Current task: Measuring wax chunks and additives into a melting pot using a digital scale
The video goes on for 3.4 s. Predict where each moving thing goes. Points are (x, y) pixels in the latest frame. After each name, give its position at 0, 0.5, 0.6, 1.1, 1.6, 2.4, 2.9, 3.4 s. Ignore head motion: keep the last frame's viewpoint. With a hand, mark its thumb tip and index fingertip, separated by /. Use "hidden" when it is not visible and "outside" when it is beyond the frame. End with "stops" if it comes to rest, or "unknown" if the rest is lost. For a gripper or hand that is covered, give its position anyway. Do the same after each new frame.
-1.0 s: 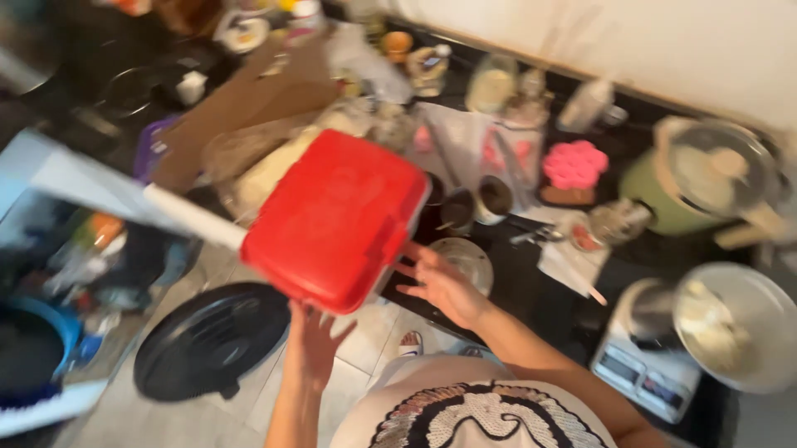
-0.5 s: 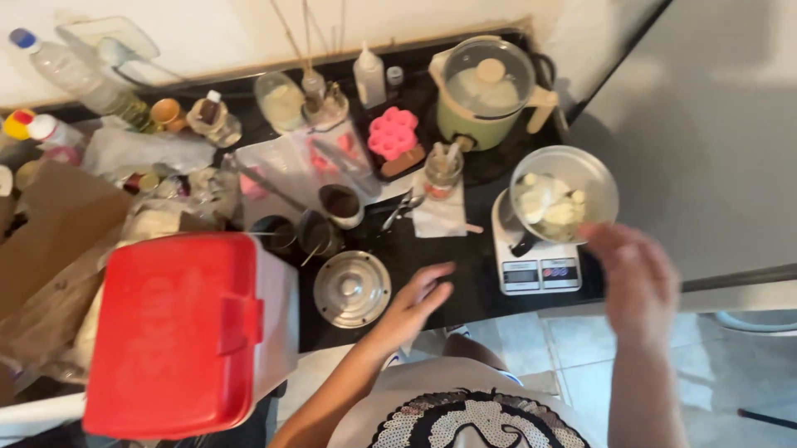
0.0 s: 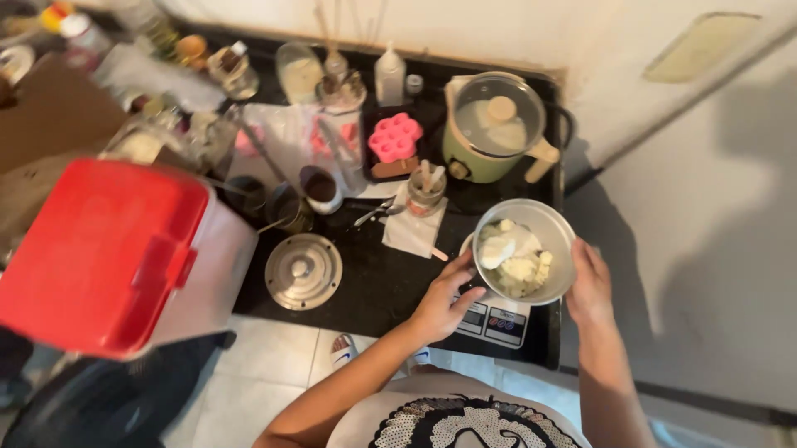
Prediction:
metal melting pot with wax chunks: (524, 253) (439, 245) (452, 249) (317, 212) (171, 155) (104, 104) (122, 109) (109, 107)
left hand: (485, 291)/(477, 281) (392, 319)/(396, 301) (399, 313)/(405, 292) (264, 268)/(275, 264) (131, 207)/(145, 211) (74, 133)/(84, 136) (100, 128)/(103, 132) (86, 133)/(84, 135)
right hand: (572, 242)/(567, 238) (499, 216)/(483, 195) (511, 220)/(496, 201) (361, 176)/(354, 175) (197, 116)/(197, 119) (118, 73)/(126, 80) (137, 84)/(140, 87) (123, 77)/(123, 77)

